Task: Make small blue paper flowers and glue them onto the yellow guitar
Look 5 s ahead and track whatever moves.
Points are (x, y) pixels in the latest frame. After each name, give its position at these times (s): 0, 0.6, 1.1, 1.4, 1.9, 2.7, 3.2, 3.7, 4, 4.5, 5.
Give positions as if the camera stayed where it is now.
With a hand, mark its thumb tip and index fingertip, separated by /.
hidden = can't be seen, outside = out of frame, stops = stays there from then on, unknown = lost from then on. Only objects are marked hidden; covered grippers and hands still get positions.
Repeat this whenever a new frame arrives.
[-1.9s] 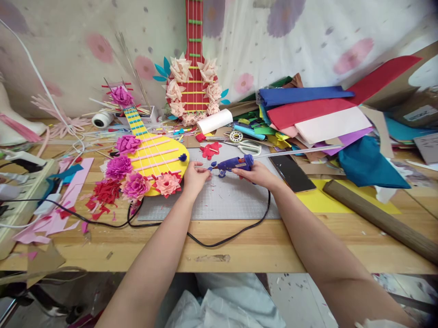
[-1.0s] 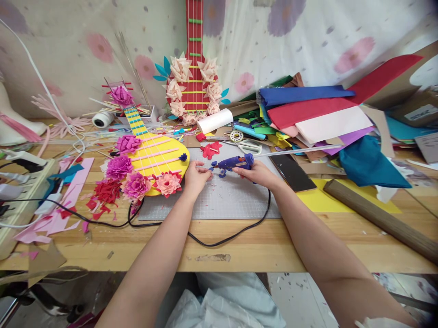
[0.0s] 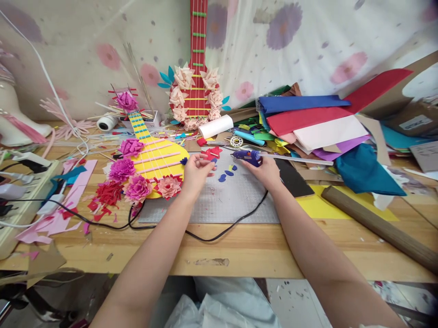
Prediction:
small blue paper petal: (214, 161) (171, 164) (181, 166) (181, 164) (181, 164) hidden hidden hidden hidden hidden hidden
left hand: (215, 161)/(205, 157) (172, 166)/(165, 158) (179, 171)/(173, 158) (180, 170)/(177, 159) (180, 167)/(177, 164) unknown
right hand: (243, 161)/(254, 160) (234, 173)/(245, 178) (230, 176)/(239, 181) (230, 176)/(238, 182) (230, 175)/(238, 182) (231, 173)/(240, 181) (232, 173)/(241, 180) (233, 172)/(240, 179) (229, 175)/(232, 177) (232, 172)/(231, 171) (238, 171)/(240, 173)

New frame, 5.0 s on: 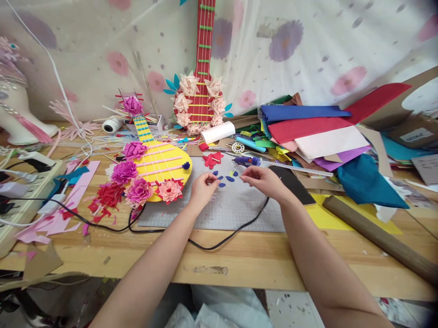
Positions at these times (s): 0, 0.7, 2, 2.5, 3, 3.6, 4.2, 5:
blue hot glue gun: (248, 161) (248, 161) (234, 175) (235, 175) (235, 175) (253, 160) (247, 162) (247, 162)
left hand: (220, 180)/(218, 181) (218, 182)/(214, 182) (209, 180)/(209, 181) (210, 180)/(209, 182) (211, 181)/(210, 182) (212, 182)/(211, 183) (215, 189)/(218, 186) (214, 187)/(214, 180)
right hand: (239, 178)/(241, 179) (217, 179)/(220, 174) (233, 182)/(240, 187) (233, 183)/(238, 186) (233, 182)/(238, 185) (245, 165)/(249, 170) (240, 179)/(249, 180) (221, 184)/(221, 182)

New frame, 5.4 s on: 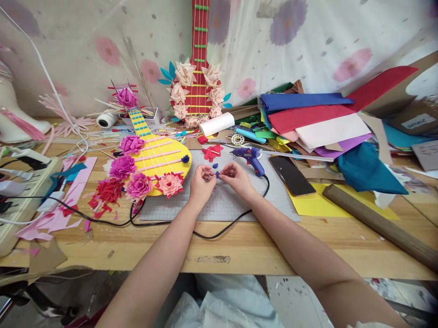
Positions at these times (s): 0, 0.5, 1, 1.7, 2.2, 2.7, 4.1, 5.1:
small blue paper petal: (217, 174) (216, 173) (195, 160) (189, 160) (189, 159) (188, 159) hidden hidden
left hand: (215, 176)/(210, 170) (213, 176)/(211, 165) (187, 159)/(183, 138) (185, 159)/(184, 140) (175, 152)/(174, 137) (175, 151)/(174, 138) (208, 178)/(213, 170) (208, 178)/(212, 168)
right hand: (219, 176)/(225, 171) (220, 174)/(217, 164) (197, 159)/(201, 154) (191, 160)/(196, 155) (193, 163)/(195, 156) (188, 163)/(190, 154) (224, 177)/(217, 171) (221, 179)/(214, 170)

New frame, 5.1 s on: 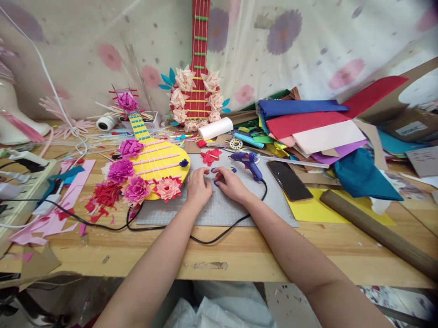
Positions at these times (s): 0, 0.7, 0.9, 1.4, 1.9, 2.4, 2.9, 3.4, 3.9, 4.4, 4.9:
blue hot glue gun: (245, 158) (245, 158) (245, 158) (245, 158) (245, 158) (245, 158) (245, 158) (245, 158) (247, 157) (234, 169) (234, 169)
left hand: (206, 182)/(210, 172) (215, 180)/(210, 170) (213, 178)/(207, 170) (211, 177)/(204, 169) (214, 178)/(205, 168) (211, 179)/(204, 169) (214, 176)/(205, 170) (212, 176)/(202, 171) stops
right hand: (219, 183)/(212, 174) (217, 175)/(222, 166) (217, 175)/(222, 166) (220, 177)/(217, 167) (217, 175)/(218, 168) (218, 175)/(216, 171) (215, 173)/(218, 168) (246, 167)/(257, 170) (240, 164)/(241, 168) (231, 176)/(237, 180) (231, 176)/(237, 181)

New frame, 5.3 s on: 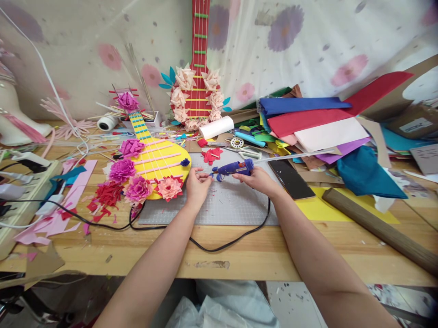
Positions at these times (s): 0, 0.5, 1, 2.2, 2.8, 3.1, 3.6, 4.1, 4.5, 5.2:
blue hot glue gun: (235, 169) (236, 168) (247, 158) stops
small blue paper petal: (211, 174) (211, 175) (212, 174) (190, 162) (189, 170) (187, 167) (188, 166) (188, 165) hidden hidden
left hand: (212, 176)/(203, 170) (212, 175)/(203, 170) (212, 174)/(202, 170) (190, 162)/(180, 163) (164, 157)/(155, 145) (170, 164)/(167, 147) (181, 170)/(182, 147) (185, 166)/(188, 145) (182, 165)/(191, 145) (168, 165)/(171, 146)
right hand: (233, 175)/(238, 179) (233, 176)/(238, 179) (240, 162)/(245, 166) (191, 163)/(202, 157) (189, 172)/(198, 162) (189, 171)/(196, 160) (189, 169)/(196, 158) (190, 167)/(197, 157) (191, 165)/(197, 156) (225, 176)/(224, 170)

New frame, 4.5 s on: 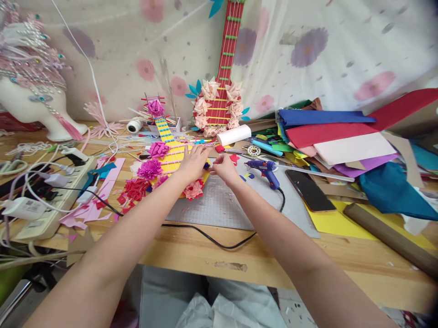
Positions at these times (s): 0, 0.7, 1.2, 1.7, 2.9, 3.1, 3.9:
small blue paper petal: hidden hidden hidden (235, 182) (228, 177) (231, 175) (226, 177)
left hand: (202, 168)/(212, 150) (190, 167)/(194, 150) (198, 166)/(200, 149) (231, 180)/(232, 174) (229, 179)/(225, 176) stops
right hand: (210, 169)/(217, 160) (243, 181)/(242, 175) (250, 182)/(247, 179) (239, 178)/(238, 179) (229, 173)/(234, 174) (229, 172)/(234, 174) (257, 171)/(262, 175)

